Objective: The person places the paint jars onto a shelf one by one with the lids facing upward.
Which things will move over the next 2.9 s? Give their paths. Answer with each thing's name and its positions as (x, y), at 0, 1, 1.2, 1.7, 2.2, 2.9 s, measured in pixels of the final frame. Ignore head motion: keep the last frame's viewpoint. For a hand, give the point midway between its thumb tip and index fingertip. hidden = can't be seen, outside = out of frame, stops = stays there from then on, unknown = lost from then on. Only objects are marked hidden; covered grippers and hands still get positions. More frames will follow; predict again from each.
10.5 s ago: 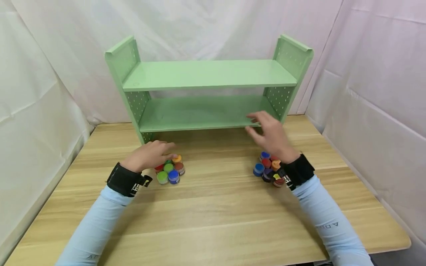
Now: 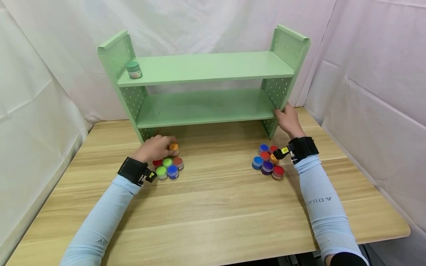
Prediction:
paint jar with orange lid: (174, 149) (174, 144) (175, 142) (177, 138) (178, 131) (171, 118)
left hand: (176, 149) (176, 144) (177, 143) (180, 138) (180, 132) (172, 119)

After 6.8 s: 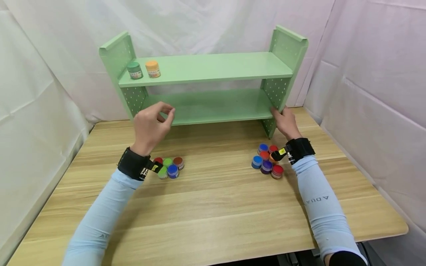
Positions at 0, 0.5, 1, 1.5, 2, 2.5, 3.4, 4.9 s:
paint jar with brown lid: (178, 163) (178, 163) (178, 163) (178, 163) (178, 163) (179, 162) (177, 156) (175, 151)

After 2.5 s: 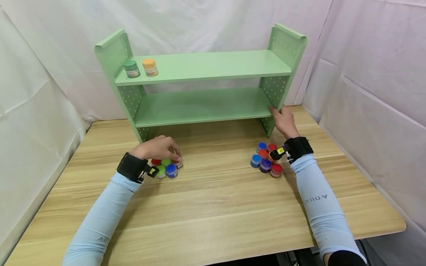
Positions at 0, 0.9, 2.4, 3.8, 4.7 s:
paint jar with brown lid: (178, 162) (175, 155) (173, 150) (178, 134) (176, 110)
left hand: (180, 160) (178, 152) (176, 151) (179, 135) (176, 111)

